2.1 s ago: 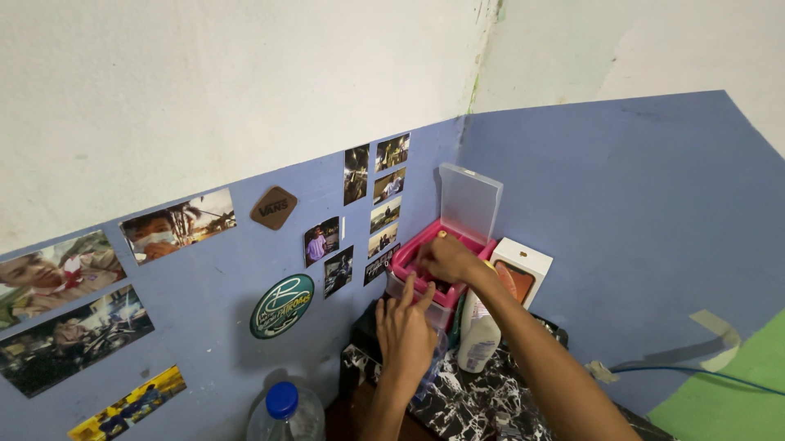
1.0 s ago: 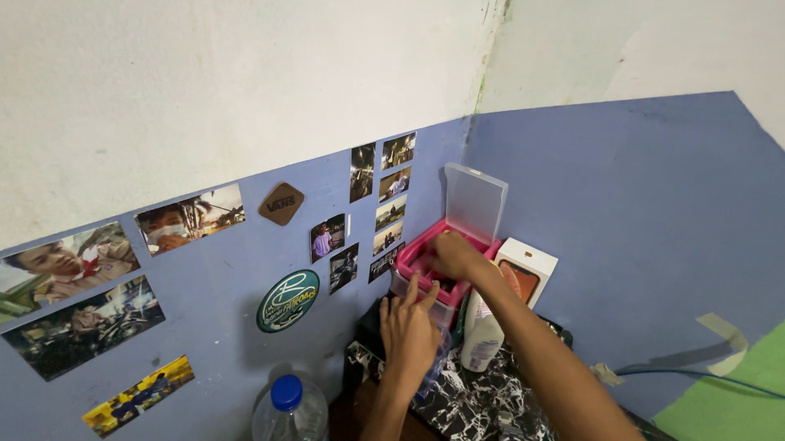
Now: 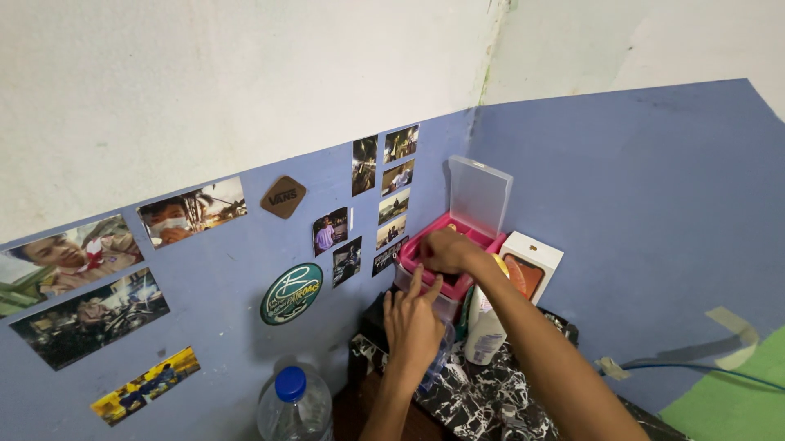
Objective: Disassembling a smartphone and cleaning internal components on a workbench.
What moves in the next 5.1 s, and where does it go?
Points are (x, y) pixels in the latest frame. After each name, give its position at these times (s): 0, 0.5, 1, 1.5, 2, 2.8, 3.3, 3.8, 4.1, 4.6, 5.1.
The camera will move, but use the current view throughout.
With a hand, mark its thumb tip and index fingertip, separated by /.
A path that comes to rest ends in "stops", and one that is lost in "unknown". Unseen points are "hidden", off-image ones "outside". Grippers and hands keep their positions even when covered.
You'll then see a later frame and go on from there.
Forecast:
translucent plastic box lid: (480, 194) (480, 194) (480, 194) (480, 194) (470, 205) (545, 370) (545, 370) hidden hidden hidden hidden
small thin metal blade: hidden hidden (427, 250) (432, 225) (478, 215) (571, 391) outside outside outside outside outside
left hand: (431, 319)/(438, 279) (428, 320)/(437, 280) (428, 322)/(437, 281) (435, 324)/(440, 281) (436, 319)/(441, 278) (528, 436)/(527, 409) outside outside outside outside outside
right hand: (427, 265)/(428, 260) (435, 245)/(424, 243) (437, 252)/(427, 247) (440, 237)/(431, 227) (485, 224)/(502, 198) (583, 408)/(574, 388) outside outside outside outside outside

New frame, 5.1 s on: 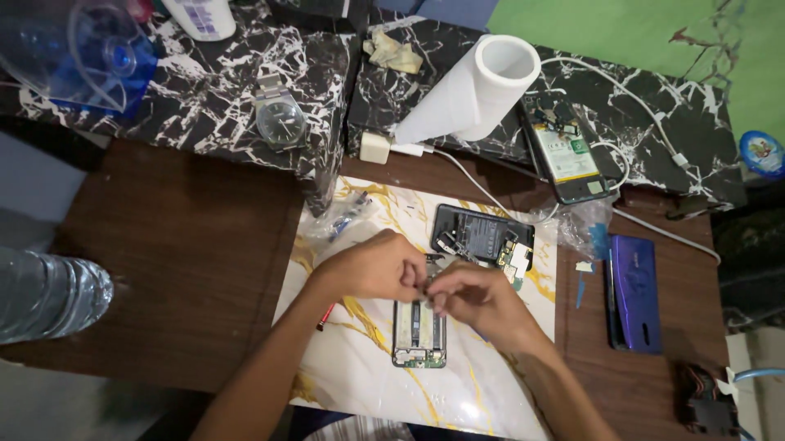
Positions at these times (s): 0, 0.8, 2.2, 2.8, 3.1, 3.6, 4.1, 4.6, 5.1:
left hand: (410, 296)/(411, 286) (422, 304)/(420, 293) (415, 294)/(414, 254) (417, 296)/(409, 260) stops
right hand: (440, 308)/(430, 299) (442, 294)/(440, 298) (435, 300)/(434, 298) (437, 298)/(438, 299) (439, 297)/(437, 297) stops

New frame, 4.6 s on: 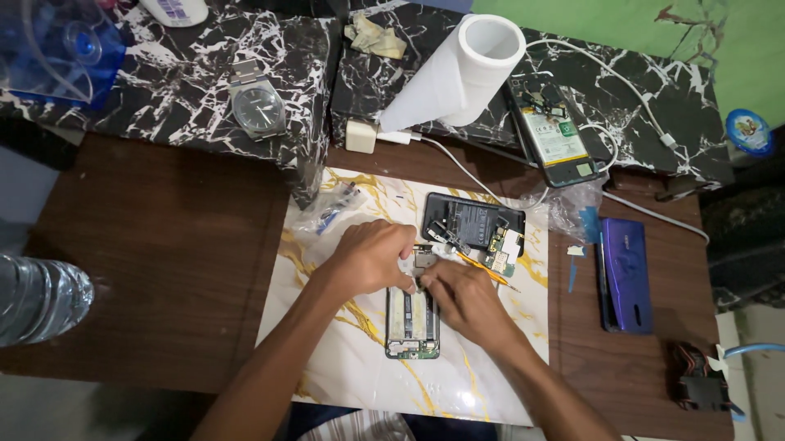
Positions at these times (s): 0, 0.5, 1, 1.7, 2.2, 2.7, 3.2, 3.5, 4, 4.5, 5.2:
left hand: (408, 290)/(397, 256) (406, 287)/(395, 257) (407, 343)/(391, 300) (398, 348)/(409, 256) (393, 290)/(417, 241) (389, 294)/(419, 242) (392, 295)/(412, 249) (391, 296)/(413, 249) (391, 296)/(412, 250) (394, 293)/(414, 248) (398, 293)/(416, 247)

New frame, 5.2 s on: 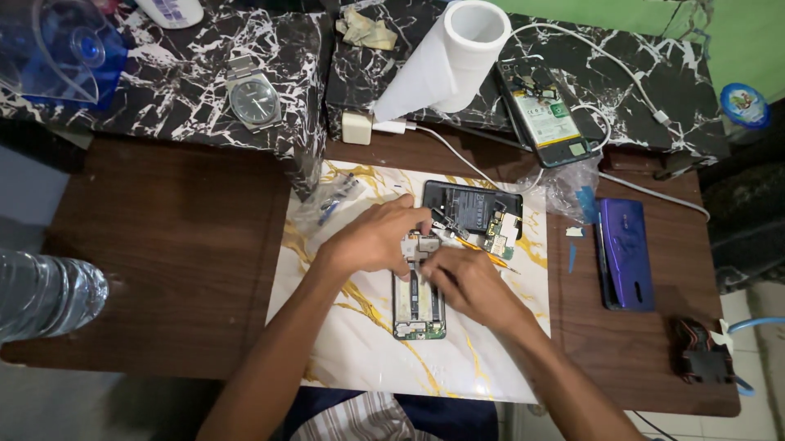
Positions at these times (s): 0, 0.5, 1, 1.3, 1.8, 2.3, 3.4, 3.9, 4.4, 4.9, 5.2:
small thin metal blade: (420, 272) (420, 274) (422, 278) (421, 279) (421, 282) (422, 282) (452, 271) (428, 293) stops
left hand: (403, 278)/(419, 233) (402, 279)/(418, 233) (402, 279)/(418, 233) (402, 279)/(418, 233) (403, 279)/(418, 234) (402, 279)/(418, 234) (427, 285)/(428, 215) (413, 295)/(427, 225) (410, 288)/(428, 221) stops
right hand: (431, 274)/(430, 275) (435, 274)/(433, 275) (435, 278)/(432, 278) (437, 280)/(433, 281) (435, 281)/(431, 281) (433, 279)/(431, 280) (455, 273)/(460, 274) (438, 293)/(432, 285) (432, 301)/(427, 293) (436, 302)/(433, 296) (436, 304)/(434, 297)

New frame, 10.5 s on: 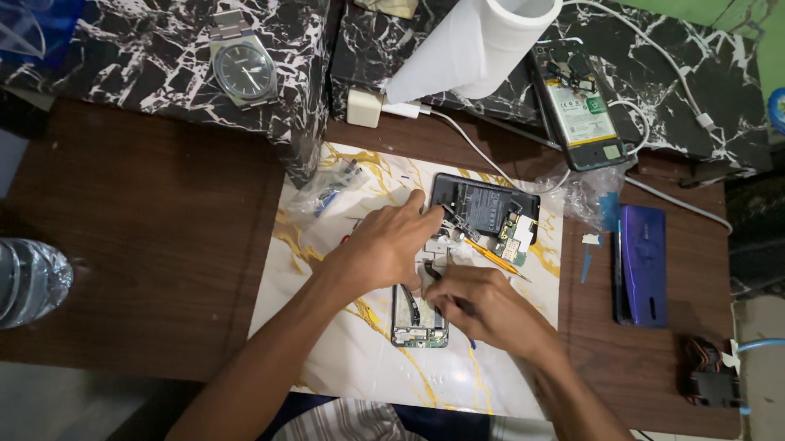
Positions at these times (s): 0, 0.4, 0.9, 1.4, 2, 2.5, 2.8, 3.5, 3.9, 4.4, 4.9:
small thin metal blade: (423, 298) (423, 298) (420, 297) (422, 300) (422, 302) (422, 302) (423, 303) hidden hidden (503, 292) (503, 292)
blue plastic pry tool: (472, 343) (472, 343) (472, 343) (472, 343) (472, 343) (472, 343) (472, 343) (472, 343) (472, 343) (403, 311) (391, 318)
right hand: (441, 307)/(431, 298) (441, 306)/(430, 298) (439, 305)/(428, 296) (439, 307)/(431, 299) (438, 308)/(430, 301) (439, 309)/(430, 301) (441, 307)/(429, 301) (486, 294)/(457, 277) (468, 302)/(464, 284) (432, 324)/(428, 307) (436, 331)/(431, 313)

